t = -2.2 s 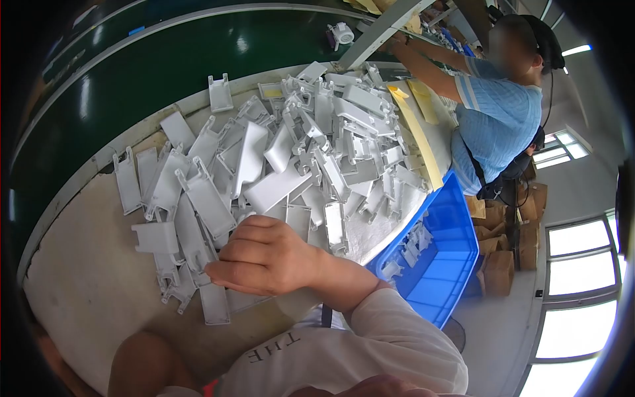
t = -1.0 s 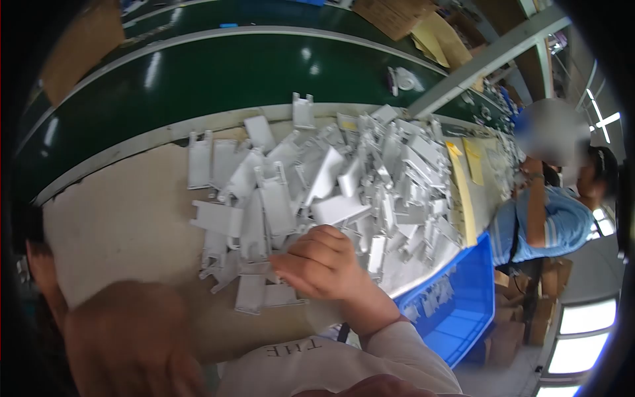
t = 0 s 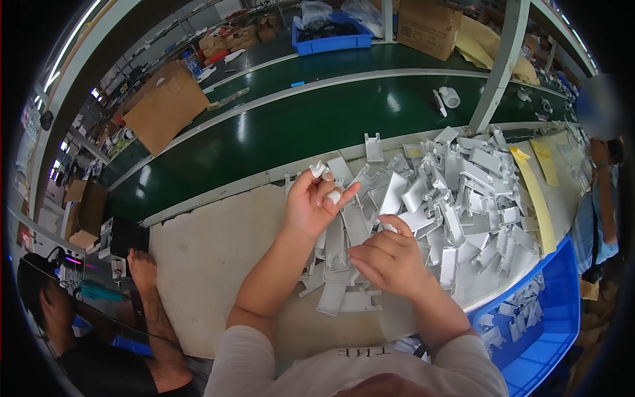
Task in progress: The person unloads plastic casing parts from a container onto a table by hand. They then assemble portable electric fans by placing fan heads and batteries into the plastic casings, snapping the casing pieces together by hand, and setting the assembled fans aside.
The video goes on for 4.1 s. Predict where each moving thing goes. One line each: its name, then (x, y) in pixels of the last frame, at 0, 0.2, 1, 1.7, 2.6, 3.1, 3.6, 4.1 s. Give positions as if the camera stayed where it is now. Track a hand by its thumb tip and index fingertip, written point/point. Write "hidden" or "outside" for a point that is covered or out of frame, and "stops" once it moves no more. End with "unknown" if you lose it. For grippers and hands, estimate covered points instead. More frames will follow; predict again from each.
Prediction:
left hand: (315, 168)/(322, 176) (330, 182)/(333, 200) (366, 227)/(367, 230) (359, 239)/(371, 229) (337, 200)/(349, 209) (340, 198)/(356, 202) (340, 198)/(355, 207) (272, 167)/(285, 159)
right hand: (357, 259)/(356, 253) (358, 261)/(358, 256) (361, 263)/(362, 259) (367, 271)/(370, 269) (368, 266)/(366, 266) (385, 257)/(382, 261) (385, 258)/(382, 263) (346, 238)/(338, 230)

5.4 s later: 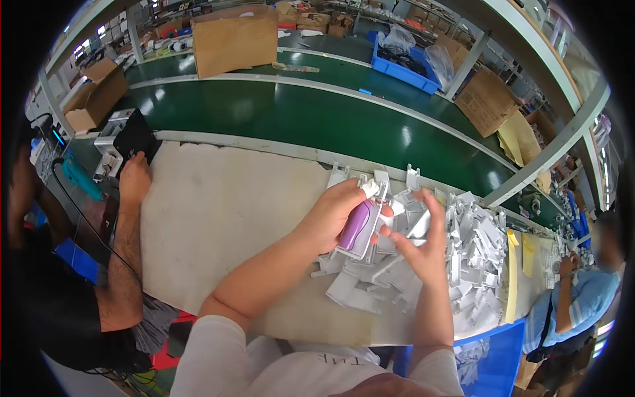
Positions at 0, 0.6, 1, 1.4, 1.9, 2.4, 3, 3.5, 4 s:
white handheld fan with purple battery: (365, 220) (395, 234) (395, 233) (392, 234) (393, 240) (393, 242) (370, 200) (370, 188) (359, 182)
white plastic casing cover: hidden (386, 266) (386, 266) (386, 266) (386, 266) (386, 266) (400, 261) (433, 241) (402, 218)
left hand: (365, 182)/(380, 187) (381, 229)/(390, 223) (378, 231)/(383, 225) (380, 238)/(379, 225) (372, 249)/(376, 235) (383, 255)/(382, 244) (374, 193)/(387, 196) (378, 198)/(385, 188) (366, 194)/(373, 179)
right hand: (394, 232)/(423, 192) (424, 227)/(431, 216) (421, 227)/(426, 215) (425, 229)/(425, 215) (411, 258)/(421, 219) (407, 262)/(412, 226) (407, 269)/(400, 257) (426, 244)/(439, 230) (390, 226)/(412, 189)

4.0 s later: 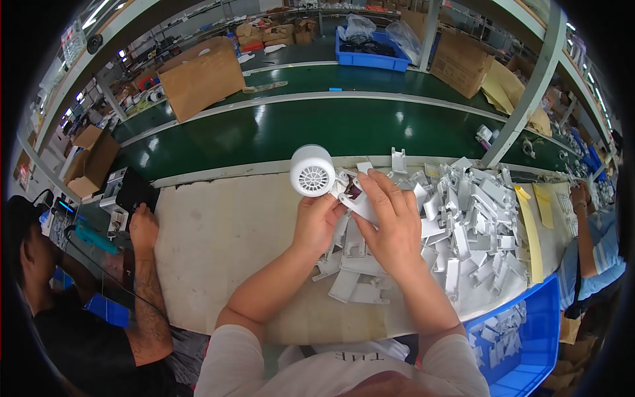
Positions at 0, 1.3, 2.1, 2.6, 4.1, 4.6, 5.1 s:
white handheld fan with purple battery: (329, 181) (325, 203) (197, 204) (127, 258) stops
white handheld fan with purple battery: (485, 136) (485, 136) (485, 136) (457, 128) (340, 225) (338, 225) (350, 224)
white plastic casing cover: (365, 205) (344, 228) (236, 232) (189, 233) (189, 233) (189, 233) hidden
left hand: (333, 191)/(338, 175) (332, 209)/(322, 179) (197, 213)/(190, 203) (241, 206)/(242, 179) (350, 210)/(360, 204) (356, 226)/(358, 216) (355, 227)/(356, 218)
right hand: (363, 216)/(366, 174) (368, 234)/(375, 230) (465, 156)/(464, 148) (471, 148)/(468, 148) (397, 218)/(395, 193) (399, 218)/(392, 199) (393, 229)/(399, 193)

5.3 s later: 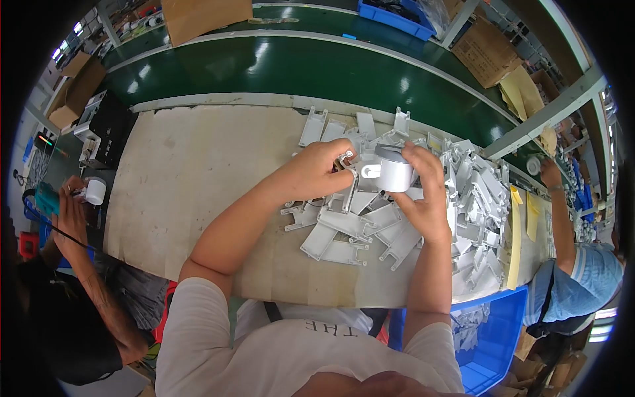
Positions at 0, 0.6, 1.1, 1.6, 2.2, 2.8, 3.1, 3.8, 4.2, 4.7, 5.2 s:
white handheld fan with purple battery: (369, 172) (387, 192) (377, 179) (342, 139) (339, 122) (346, 132) (330, 128) (321, 128) (335, 125) (343, 148) (333, 131)
white plastic casing cover: (415, 199) (415, 199) (415, 199) (407, 194) (407, 220) (411, 185) (356, 154) (346, 156) (347, 154) (341, 174) (326, 146)
left hand: (345, 176)/(347, 164) (354, 207)/(360, 189) (370, 187)/(380, 178) (343, 136)/(359, 131) (335, 127)/(347, 115) (341, 142)/(349, 126) (332, 143)/(339, 124) (324, 135)/(326, 103) (330, 131)/(337, 103) (340, 157)/(337, 119) (316, 119)/(334, 117)
right hand: (390, 188)/(404, 152) (393, 210)/(395, 172) (437, 180)/(447, 153) (410, 208)/(397, 179) (402, 226)/(404, 208) (389, 199)/(415, 157) (359, 168)/(368, 123) (369, 168)/(367, 161) (377, 168)/(380, 161) (386, 188)/(392, 184) (350, 182)/(372, 180)

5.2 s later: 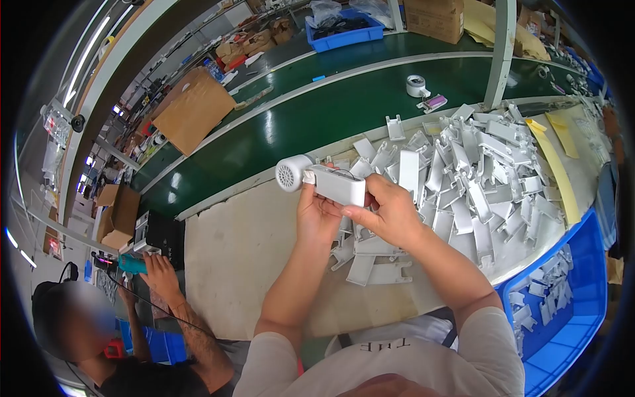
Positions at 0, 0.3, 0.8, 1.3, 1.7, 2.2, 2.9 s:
white handheld fan with purple battery: (316, 180) (310, 177) (219, 218) (210, 232) stops
white handheld fan with purple battery: (425, 94) (425, 94) (408, 93) (399, 89) (316, 154) (318, 236) (353, 212)
white plastic casing cover: (335, 188) (337, 188) (265, 221) (207, 249) (207, 249) hidden hidden
left hand: (304, 175)/(320, 165) (306, 175)/(313, 162) (223, 232)/(212, 222) (295, 201)/(297, 186) (317, 156)/(334, 150) (307, 195)/(330, 188) (360, 221)/(360, 211)
right hand: (345, 213)/(368, 200) (349, 200)/(367, 191) (428, 105)/(425, 105) (417, 107)/(420, 100) (347, 165)/(355, 160) (360, 237)/(359, 173) (401, 191)/(382, 176)

